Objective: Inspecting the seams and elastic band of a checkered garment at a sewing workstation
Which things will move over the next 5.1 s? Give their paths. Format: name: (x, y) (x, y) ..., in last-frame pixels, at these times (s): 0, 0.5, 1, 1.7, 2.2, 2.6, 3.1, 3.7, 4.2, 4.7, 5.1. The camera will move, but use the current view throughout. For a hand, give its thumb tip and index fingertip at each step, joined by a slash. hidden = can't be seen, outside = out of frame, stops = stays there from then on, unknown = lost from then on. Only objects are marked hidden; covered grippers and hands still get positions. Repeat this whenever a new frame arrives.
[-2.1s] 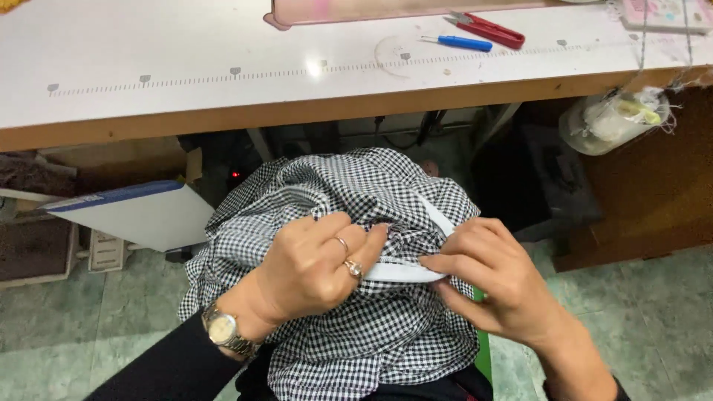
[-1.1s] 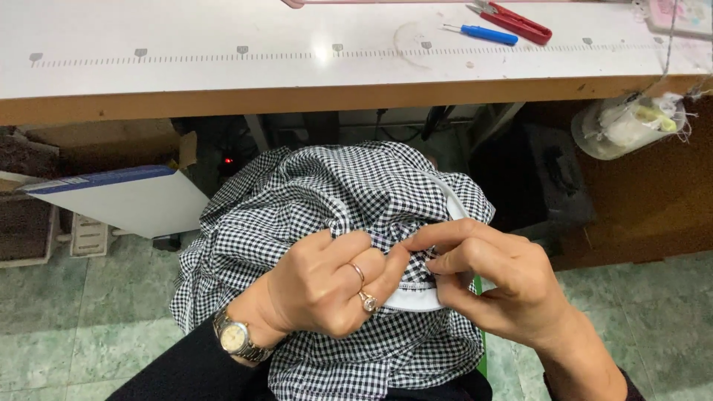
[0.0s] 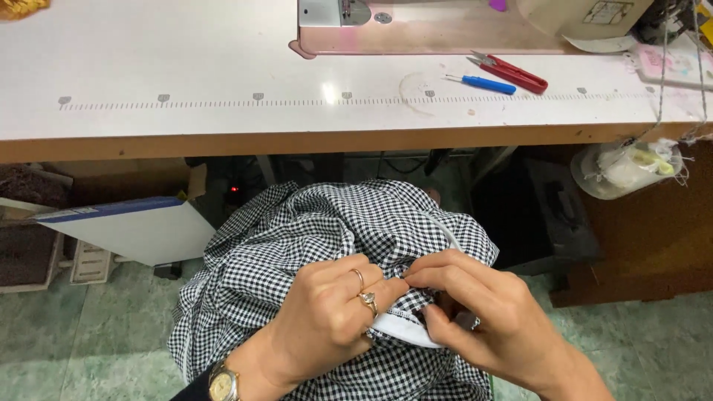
black-and-white checkered garment with white band: (343, 287) (341, 283) (341, 276) (339, 277) (337, 288) (343, 294) (347, 297) (362, 310) (388, 331) (403, 339) (406, 330)
left hand: (382, 281)/(407, 285) (363, 288)/(408, 280) (372, 293)/(399, 286) (359, 304)/(400, 282) (369, 297)/(395, 283) (358, 303)/(394, 285) (362, 300)/(394, 282) (416, 307)/(411, 308) (451, 318)/(442, 321) (478, 324)/(457, 346) (483, 316)/(466, 333)
right hand: (425, 304)/(410, 283) (421, 295)/(409, 282) (412, 300)/(401, 283) (414, 275)/(401, 281) (416, 294)/(420, 278) (421, 281)/(414, 272) (420, 299)/(439, 288) (447, 282)/(452, 273) (498, 333)/(502, 326) (493, 323)/(497, 321) (487, 315)/(490, 306)

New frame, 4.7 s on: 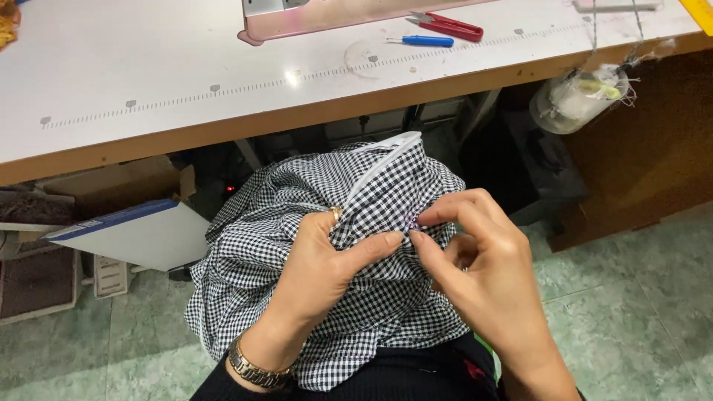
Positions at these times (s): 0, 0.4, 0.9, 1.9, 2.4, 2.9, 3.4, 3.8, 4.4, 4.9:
left hand: (401, 234)/(386, 253) (406, 228)/(393, 243) (401, 219)/(392, 237) (384, 197)/(392, 219) (382, 195)/(391, 217) (382, 198)/(392, 216) (406, 229)/(405, 219) (407, 223)/(407, 220) (408, 218)/(409, 216) (384, 199)/(383, 217)
right hand: (419, 234)/(420, 232) (419, 231)/(422, 225) (421, 226)/(423, 230) (428, 222)/(418, 229) (419, 234)/(432, 222) (423, 233)/(427, 218) (430, 230)/(434, 219) (421, 234)/(424, 232) (427, 228)/(427, 237) (433, 221)/(431, 231)

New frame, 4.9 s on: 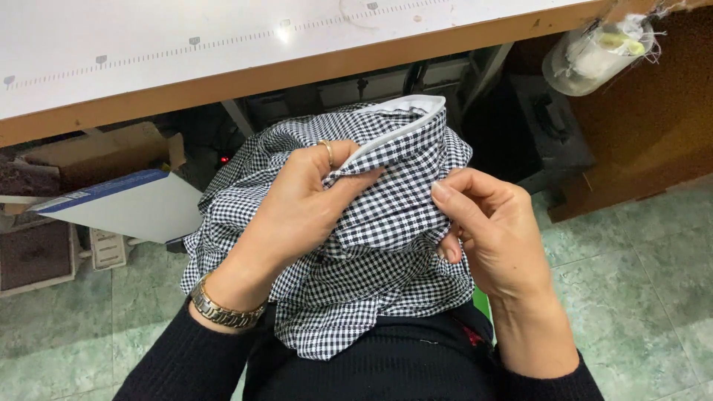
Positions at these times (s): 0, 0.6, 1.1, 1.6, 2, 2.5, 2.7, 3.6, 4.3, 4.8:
left hand: (381, 166)/(380, 186) (405, 202)/(411, 196) (400, 197)/(406, 193) (400, 194)/(405, 193) (395, 185)/(394, 187) (383, 167)/(373, 185) (382, 165)/(371, 186) (386, 173)/(378, 139) (402, 183)/(400, 196) (394, 241)/(407, 213)
right hand: (435, 191)/(432, 202) (435, 189)/(427, 209) (448, 184)/(443, 197) (438, 195)/(437, 210) (431, 195)/(440, 212) (440, 197)/(431, 213) (436, 205)/(432, 213) (443, 202)/(441, 208) stops

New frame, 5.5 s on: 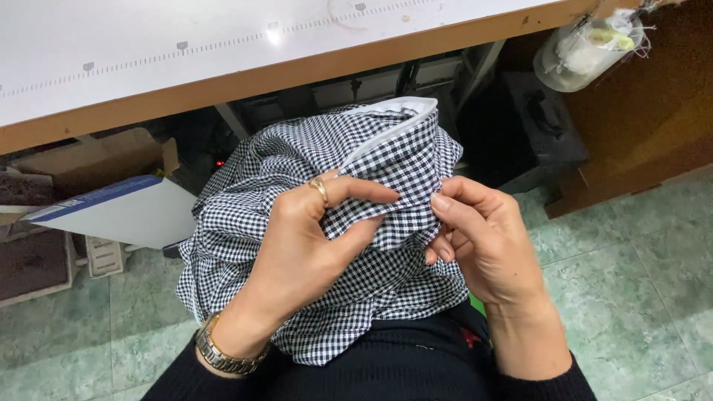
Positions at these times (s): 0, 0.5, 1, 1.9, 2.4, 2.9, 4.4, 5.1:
left hand: (377, 216)/(393, 200) (388, 216)/(399, 204) (381, 218)/(397, 201) (362, 227)/(380, 217) (359, 226)/(380, 217) (368, 221)/(378, 214) (366, 220)/(324, 219) (349, 223)/(347, 235)
right hand: (432, 201)/(429, 208) (433, 198)/(426, 218) (437, 192)/(432, 204) (441, 194)/(437, 205) (441, 196)/(440, 208) (440, 197)/(438, 205) (417, 205)/(419, 220) (410, 204)/(416, 221)

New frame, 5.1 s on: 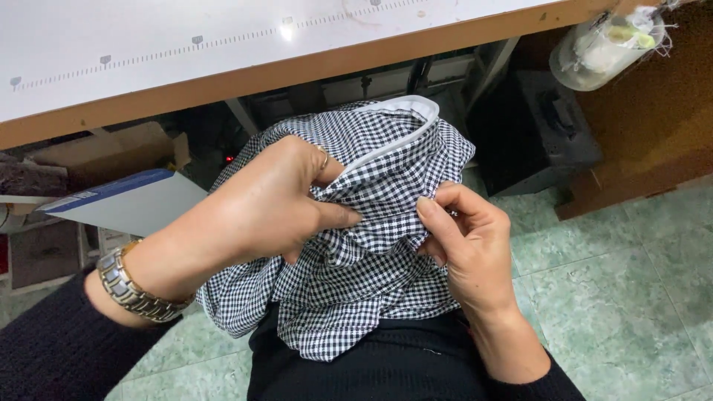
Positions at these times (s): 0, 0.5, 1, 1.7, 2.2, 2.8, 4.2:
black-and-white checkered garment with white band: (351, 228) (352, 227) (353, 226) (342, 226) (326, 226) (318, 227) (319, 228)
left hand: (361, 219)/(358, 231) (353, 218)/(361, 228) (388, 222)/(370, 228) (401, 220)/(365, 236) (364, 197)/(362, 193) (351, 201)/(353, 211) (347, 217)/(356, 211)
right hand: (422, 201)/(428, 218) (420, 201)/(427, 217) (421, 201)/(426, 218) (485, 161)/(464, 150) (418, 256)/(409, 248) (384, 237)/(344, 176) (376, 215)/(378, 210)

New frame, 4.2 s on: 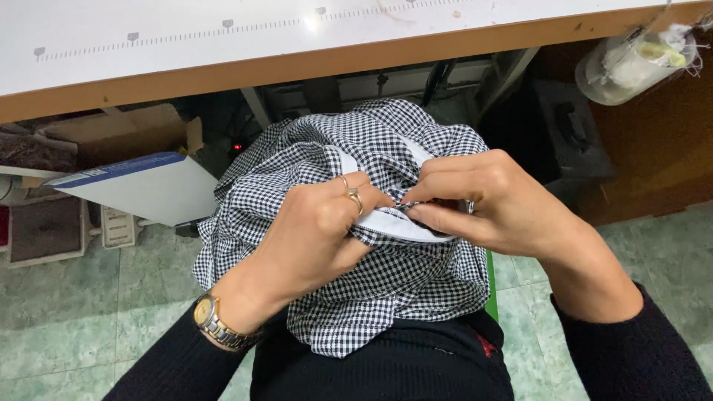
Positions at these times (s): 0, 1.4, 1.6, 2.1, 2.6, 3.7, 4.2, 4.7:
black-and-white checkered garment with white band: (348, 225) (349, 224) (349, 225) (349, 223) (355, 225) (368, 228) stops
left hand: (376, 216)/(386, 211) (382, 224)/(392, 216) (382, 216)/(390, 208) (365, 249)/(349, 251) (298, 214)/(323, 180) (302, 254)/(305, 234) (230, 243)/(237, 244) (259, 270)/(266, 244)
right hand: (408, 217)/(409, 211) (412, 220)/(413, 226) (419, 213)/(423, 217) (460, 193)/(463, 204) (501, 203)/(516, 215) (573, 233)/(581, 240) (554, 250)/(548, 240) (541, 251)/(542, 241)

